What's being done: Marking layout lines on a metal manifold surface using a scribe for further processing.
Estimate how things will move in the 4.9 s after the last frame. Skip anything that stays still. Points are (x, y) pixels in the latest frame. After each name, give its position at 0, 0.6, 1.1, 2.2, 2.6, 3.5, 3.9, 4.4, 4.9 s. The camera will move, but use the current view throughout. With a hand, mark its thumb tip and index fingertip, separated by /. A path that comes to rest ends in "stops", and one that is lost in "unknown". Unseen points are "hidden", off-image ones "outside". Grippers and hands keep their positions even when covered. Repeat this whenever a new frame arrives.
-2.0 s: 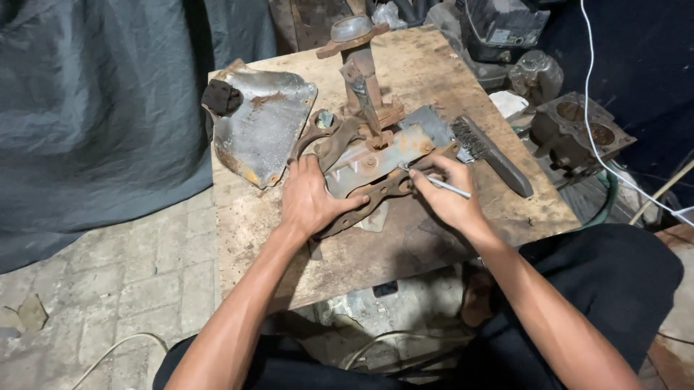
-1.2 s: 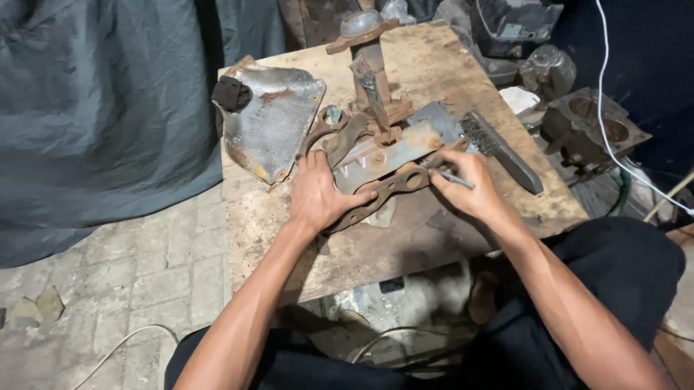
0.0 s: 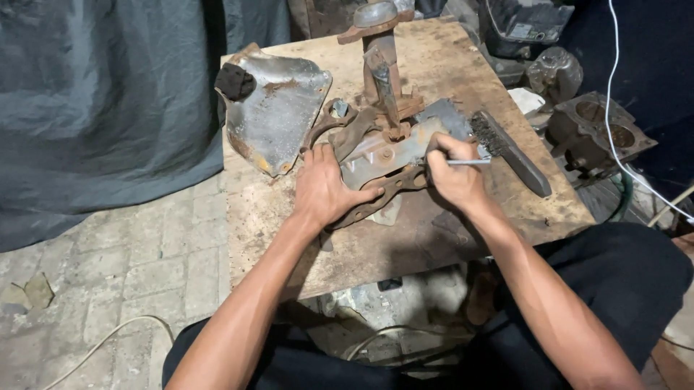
thin metal scribe tool: (455, 163) (462, 159) (459, 167) (455, 179) (467, 168) (450, 178) (455, 170) (472, 173) (458, 175)
right hand: (433, 155)/(428, 163) (446, 152)/(440, 159) (446, 157)/(442, 167) (442, 162)/(437, 169) (457, 156)/(448, 160) (441, 162)/(435, 164) (436, 157)/(428, 164) (455, 156)/(446, 163) (449, 167)/(443, 173)

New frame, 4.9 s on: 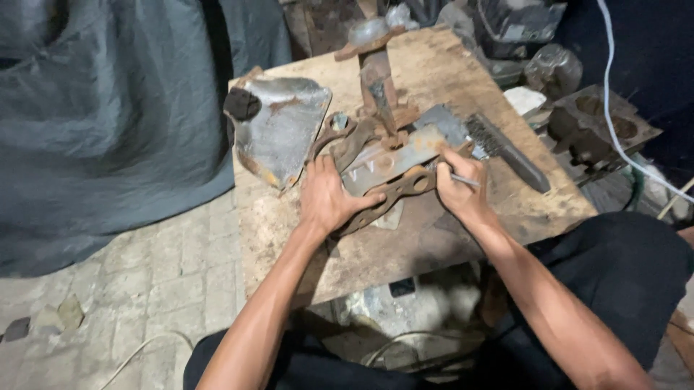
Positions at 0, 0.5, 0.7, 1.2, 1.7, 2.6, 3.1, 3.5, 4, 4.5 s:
thin metal scribe tool: (455, 177) (453, 170) (451, 176) (465, 166) (475, 162) (452, 180) stops
right hand: (446, 169)/(441, 175) (436, 161)/(429, 168) (442, 162)/(435, 171) (444, 158)/(435, 159) (454, 152)/(444, 160) (443, 163)/(434, 160) (442, 163)/(436, 169) (432, 169)/(423, 174) (445, 166)/(439, 173) (445, 165)/(442, 175)

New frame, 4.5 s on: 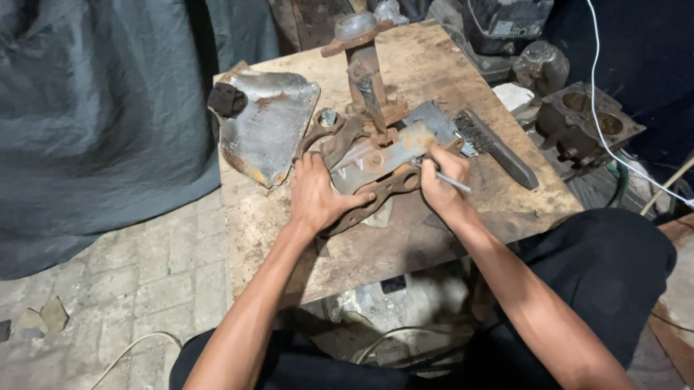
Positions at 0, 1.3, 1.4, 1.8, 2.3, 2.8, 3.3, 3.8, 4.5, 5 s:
thin metal scribe tool: (444, 177) (452, 147) (457, 139) (426, 141) (431, 146) (450, 167) (439, 175) (453, 167) (448, 145) (437, 165)
right hand: (433, 161)/(430, 171) (431, 145)/(421, 157) (436, 144)/(424, 152) (405, 146)/(405, 158) (419, 150)/(424, 156) (431, 159)/(421, 165) (421, 161)/(416, 171) (437, 154)/(428, 159) (426, 147)/(415, 161) (417, 158)/(415, 165)

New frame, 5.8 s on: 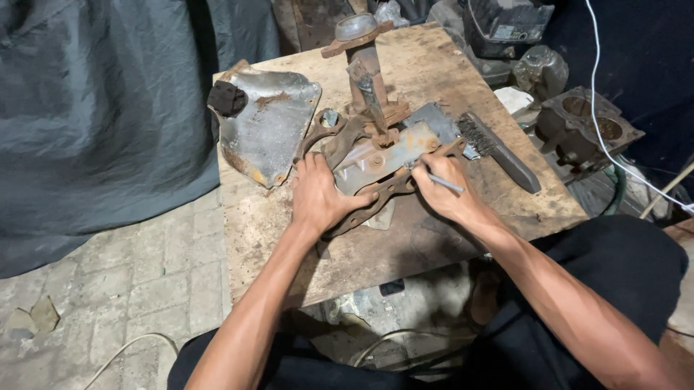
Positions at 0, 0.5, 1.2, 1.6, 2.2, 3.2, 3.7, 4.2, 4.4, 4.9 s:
thin metal scribe tool: (438, 180) (448, 165) (440, 178) (455, 174) (457, 170) (458, 176) (458, 184) (504, 135) (469, 135) (471, 147)
gray-brown cloth rag: (342, 141) (342, 141) (342, 141) (342, 141) (342, 141) (342, 141) (342, 141) (323, 147) (337, 161) (332, 185)
left hand: (373, 202)/(326, 168) (372, 201)/(325, 166) (373, 202)/(326, 167) (372, 203)/(324, 166) (374, 201)/(327, 167) (374, 203)/(326, 166) (373, 199)/(328, 165) (296, 150)/(304, 154) (346, 154)/(337, 159) (370, 185)/(376, 190)
right hand: (419, 169)/(423, 181) (425, 162)/(427, 171) (421, 172)/(433, 181) (437, 169)/(441, 179) (434, 164)/(433, 172) (442, 170)/(439, 177) (439, 175)/(440, 181) (464, 112)/(468, 129) (448, 131)/(456, 126) (450, 140)/(457, 143)

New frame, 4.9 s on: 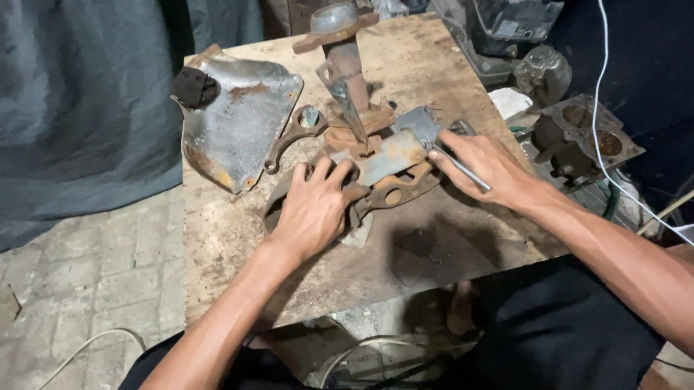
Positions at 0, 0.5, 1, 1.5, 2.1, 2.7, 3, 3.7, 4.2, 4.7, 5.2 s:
gray-brown cloth rag: (304, 195) (312, 191) (310, 190) (312, 189) (313, 188) (316, 177) (314, 183) (325, 183) (311, 187) (312, 192) (307, 192)
left hand: (345, 199)/(352, 205) (350, 192)/(351, 179) (369, 193)/(356, 172) (365, 187)/(359, 174) (371, 207)/(375, 198) (388, 201)/(378, 203) (372, 205)/(367, 205) (413, 189)/(409, 195) (388, 196)/(389, 194) (357, 184)/(356, 175) (379, 202)/(373, 190)

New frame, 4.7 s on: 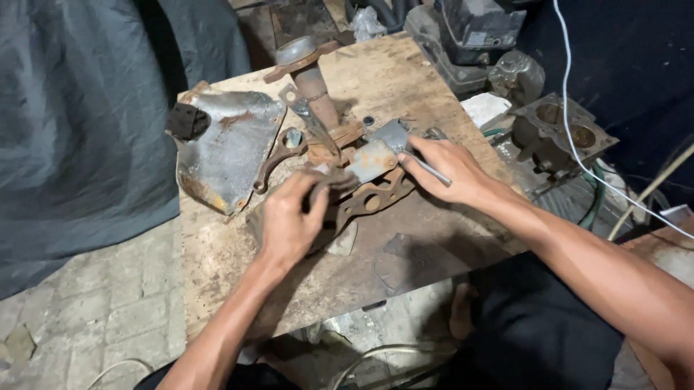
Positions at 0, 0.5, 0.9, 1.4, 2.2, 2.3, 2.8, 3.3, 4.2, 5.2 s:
left hand: (335, 195)/(333, 187) (360, 210)/(354, 200) (322, 182)/(315, 157) (353, 217)/(358, 198) (360, 212)/(358, 202) (359, 218)/(353, 215) (360, 204)/(361, 198) (348, 217)/(361, 202) (373, 201)/(372, 199) (363, 202)/(358, 201)

